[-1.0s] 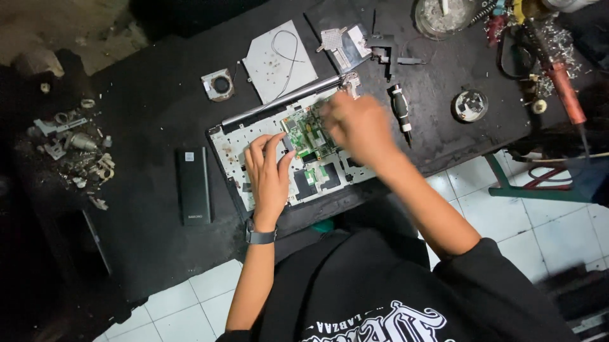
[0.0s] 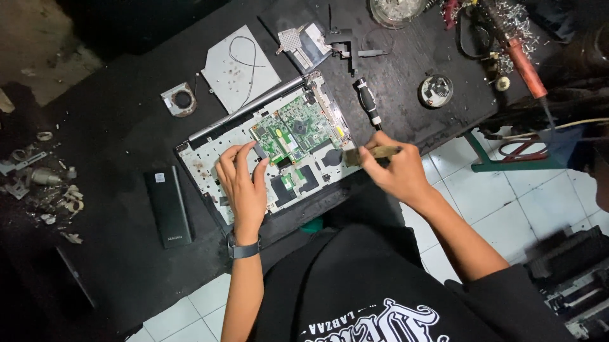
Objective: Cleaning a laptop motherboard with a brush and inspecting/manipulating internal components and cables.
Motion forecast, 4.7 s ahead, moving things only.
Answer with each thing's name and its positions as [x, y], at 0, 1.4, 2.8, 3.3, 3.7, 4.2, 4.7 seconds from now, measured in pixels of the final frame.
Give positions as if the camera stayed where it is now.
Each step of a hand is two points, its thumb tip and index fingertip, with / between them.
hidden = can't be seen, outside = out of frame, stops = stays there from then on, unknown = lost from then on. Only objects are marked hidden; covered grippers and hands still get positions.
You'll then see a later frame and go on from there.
small wooden-handled brush: [371, 153] [302, 170] [321, 121] [306, 115] [289, 120] [286, 120] [344, 78]
right hand: [360, 150]/[367, 157] [292, 176]/[301, 176] [313, 122]/[321, 124] [294, 117]/[301, 119] [280, 124]/[288, 124] [280, 122]/[285, 121] [339, 73]/[341, 81]

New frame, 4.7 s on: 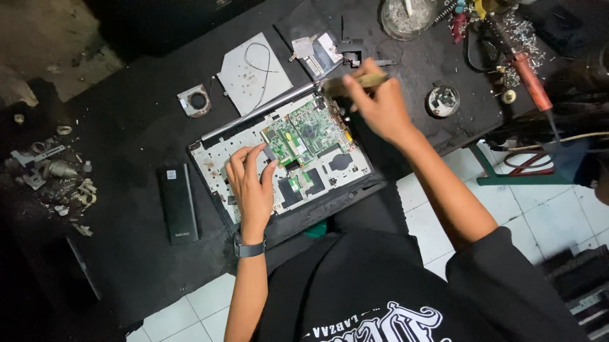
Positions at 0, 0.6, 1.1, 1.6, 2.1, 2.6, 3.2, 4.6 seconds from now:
small wooden-handled brush: [354, 84] [390, 161] [348, 150] [347, 130] [287, 147] [289, 147] [352, 96] [328, 171]
right hand: [349, 79]/[351, 87] [382, 153]/[382, 156] [339, 147]/[341, 149] [340, 126]/[339, 130] [275, 149]/[288, 149] [278, 144]/[288, 149] [344, 96]/[348, 95] [316, 171]/[319, 173]

